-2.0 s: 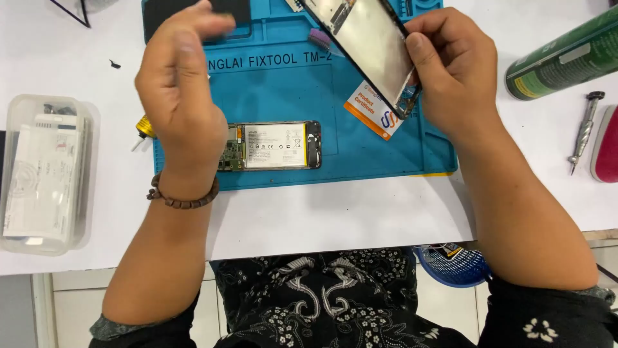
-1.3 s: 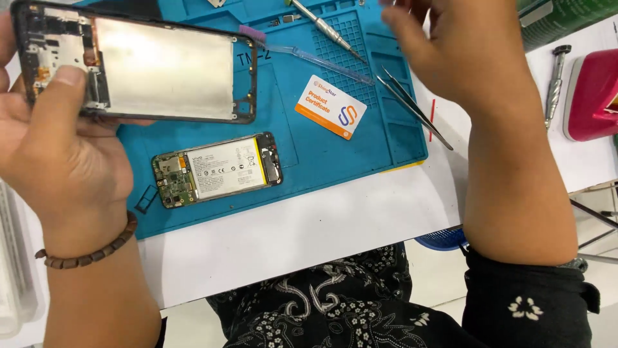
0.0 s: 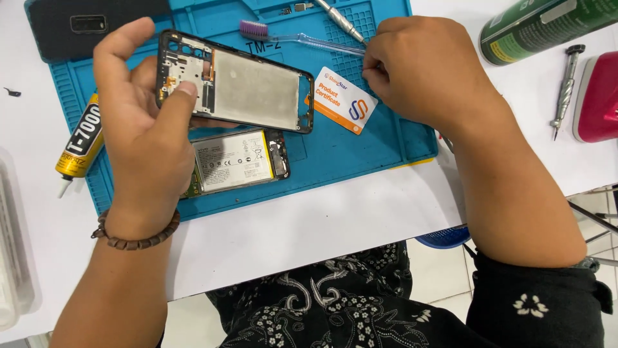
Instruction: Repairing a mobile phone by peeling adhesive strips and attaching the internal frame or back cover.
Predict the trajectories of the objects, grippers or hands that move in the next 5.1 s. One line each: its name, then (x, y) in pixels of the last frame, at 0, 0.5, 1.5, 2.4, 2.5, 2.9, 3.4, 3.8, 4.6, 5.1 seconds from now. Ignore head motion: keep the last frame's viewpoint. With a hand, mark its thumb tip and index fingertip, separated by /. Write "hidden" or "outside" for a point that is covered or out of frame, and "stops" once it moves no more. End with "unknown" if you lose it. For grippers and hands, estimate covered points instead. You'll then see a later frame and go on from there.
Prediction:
black phone midframe with silver plate: (235, 83) (259, 103) (275, 131) stops
left hand: (187, 81)/(156, 33) (222, 98)/(193, 48) (228, 110)/(225, 87) (248, 114)/(245, 92) (263, 124)/(258, 99) (283, 144)/(287, 125) (286, 142)/(293, 146) (274, 141)/(278, 137) (275, 142)/(277, 143) (274, 142)/(276, 143)
right hand: (373, 65)/(375, 71) (373, 72)/(380, 72) (381, 70)/(382, 77) (351, 75)/(360, 83) (340, 87)/(346, 92) (306, 142)/(304, 129) (302, 153)/(309, 124) (305, 148)/(296, 132) (301, 144)/(303, 143) (302, 143)/(305, 142)

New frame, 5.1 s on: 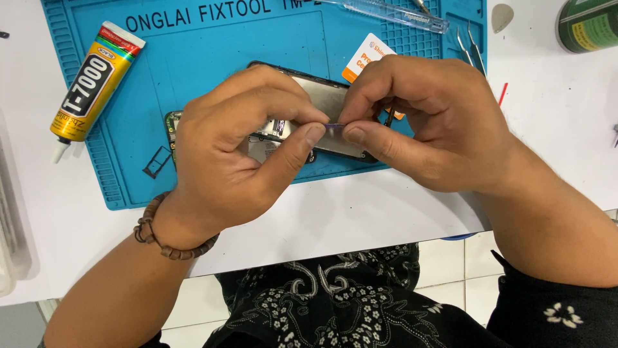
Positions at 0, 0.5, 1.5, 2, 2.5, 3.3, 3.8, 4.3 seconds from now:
black phone midframe with silver plate: (321, 106) (321, 106) (334, 120) (335, 121) (334, 120) (333, 122) (339, 128) (340, 128)
tiny purple side button strip: (335, 126) (342, 105) (346, 94) (344, 81) (344, 82) stops
left hand: (321, 125)/(319, 125) (304, 171)/(306, 75) (345, 169)/(312, 64) (353, 174)/(322, 80) (350, 173)/(320, 85) (348, 174)/(321, 88) (355, 170)/(325, 92) (358, 177)/(323, 96)
right hand: (347, 127)/(350, 126) (355, 103)/(358, 103) (365, 77)/(364, 85) (366, 76)/(370, 88) (368, 77)/(369, 87) (366, 81)/(369, 89) (364, 87)/(366, 89) (361, 88)/(364, 94)

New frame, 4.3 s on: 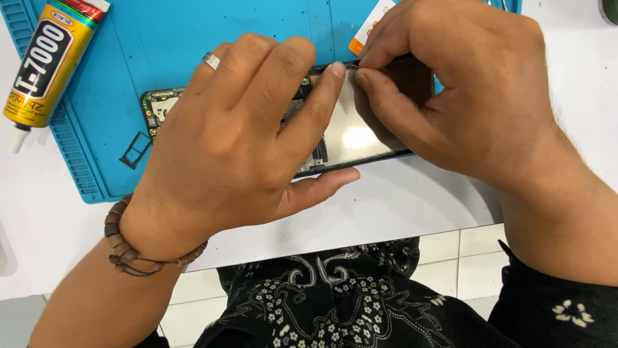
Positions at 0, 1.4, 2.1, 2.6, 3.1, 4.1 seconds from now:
black phone midframe with silver plate: (348, 118) (344, 120) (347, 118) (359, 112) (353, 119) (336, 138)
left hand: (368, 177)/(327, 77) (361, 181)/(329, 77) (358, 183)/(327, 74) (355, 183)/(330, 68) (349, 142)/(323, 56) (310, 94)/(294, 110)
right hand: (372, 67)/(376, 74) (371, 43)/(366, 60) (376, 37)/(366, 66) (408, 44)/(386, 21) (395, 43)/(382, 33) (346, 79)/(349, 84)

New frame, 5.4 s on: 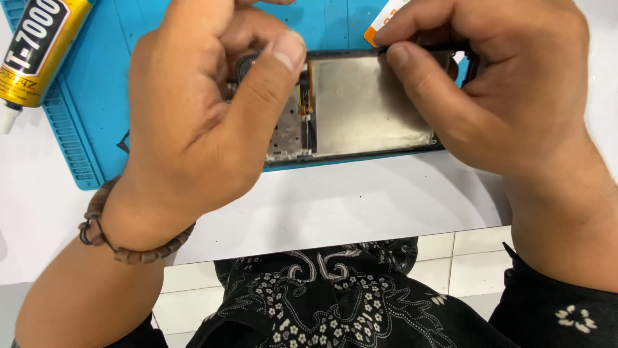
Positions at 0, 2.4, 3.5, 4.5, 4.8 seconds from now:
black phone midframe with silver plate: (352, 104) hidden (292, 54) (281, 101) (295, 111)
phone screen assembly with battery and circuit board: hidden (227, 116) outside (310, 52) (299, 68)
right hand: (400, 40)/(387, 39) (289, 137)/(272, 32) outside (356, 112)/(373, 3) (341, 117)/(353, 21)

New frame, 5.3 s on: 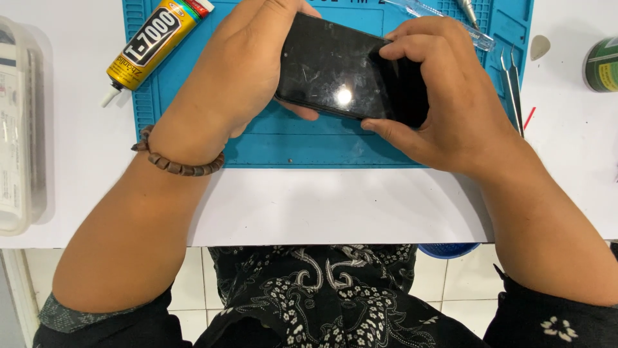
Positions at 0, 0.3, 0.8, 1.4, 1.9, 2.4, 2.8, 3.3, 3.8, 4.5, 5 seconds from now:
black phone midframe with silver plate: (348, 75) (347, 74) (348, 72) (353, 71) (371, 61) (387, 48) (380, 60) (389, 80) (390, 65) (403, 103) (412, 101)
phone screen assembly with battery and circuit board: (351, 72) (351, 72) (350, 70) (353, 70) (371, 62) (386, 58) (380, 63) (389, 82) (390, 67) (403, 104) (412, 102)
left hand: outside/(320, 28) outside/(315, 31) (314, 37)/(325, 33) (315, 21)/(320, 47) (320, 14)/(340, 17) (334, 31)/(348, 14) (369, 70)/(369, 51) (380, 92)/(380, 60) (373, 78)/(367, 51) (398, 98)/(392, 80) (397, 105)/(404, 85)
right hand: (363, 120)/(387, 54) (361, 120)/(386, 57) (357, 124)/(382, 47) (361, 110)/(384, 48) (449, 56)/(443, 16) (482, 41)/(461, 40) (455, 73)/(443, 47) (418, 82)/(420, 72) (433, 81)/(441, 65) (405, 105)/(404, 90) (435, 102)/(427, 84)

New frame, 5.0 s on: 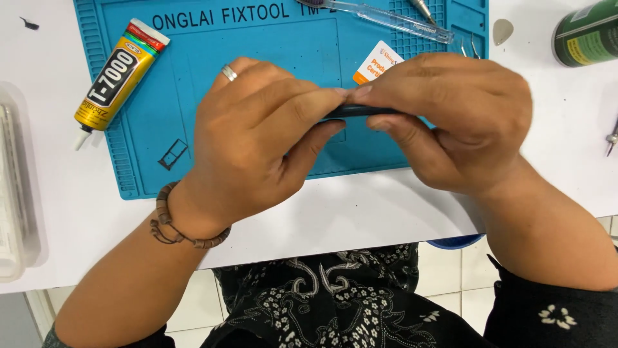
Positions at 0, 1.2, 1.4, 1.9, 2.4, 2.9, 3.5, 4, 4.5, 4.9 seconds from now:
black phone midframe with silver plate: (352, 111) (314, 124) (319, 120) (330, 127) (326, 108) (348, 108) (346, 99) (354, 86) (376, 128) (358, 163)
phone screen assembly with battery and circuit board: (352, 112) (314, 126) (319, 122) (330, 129) (325, 110) (347, 110) (345, 101) (354, 88) (376, 130) (358, 165)
left hand: (336, 117)/(342, 96) (290, 145)/(288, 121) (292, 137)/(283, 78) (324, 132)/(322, 123) (324, 125)/(318, 92) (312, 120)/(309, 107) (284, 106)/(281, 94) (299, 102)/(290, 79) (331, 130)/(335, 115) (339, 176)/(339, 153)
right hand: (373, 110)/(366, 92) (335, 171)/(345, 88) (344, 130)/(347, 104) (342, 132)/(336, 111) (342, 117)/(344, 94) (371, 131)/(366, 81) (408, 88)/(397, 75) (469, 90)/(420, 66) (409, 134)/(391, 100) (380, 177)/(349, 134)

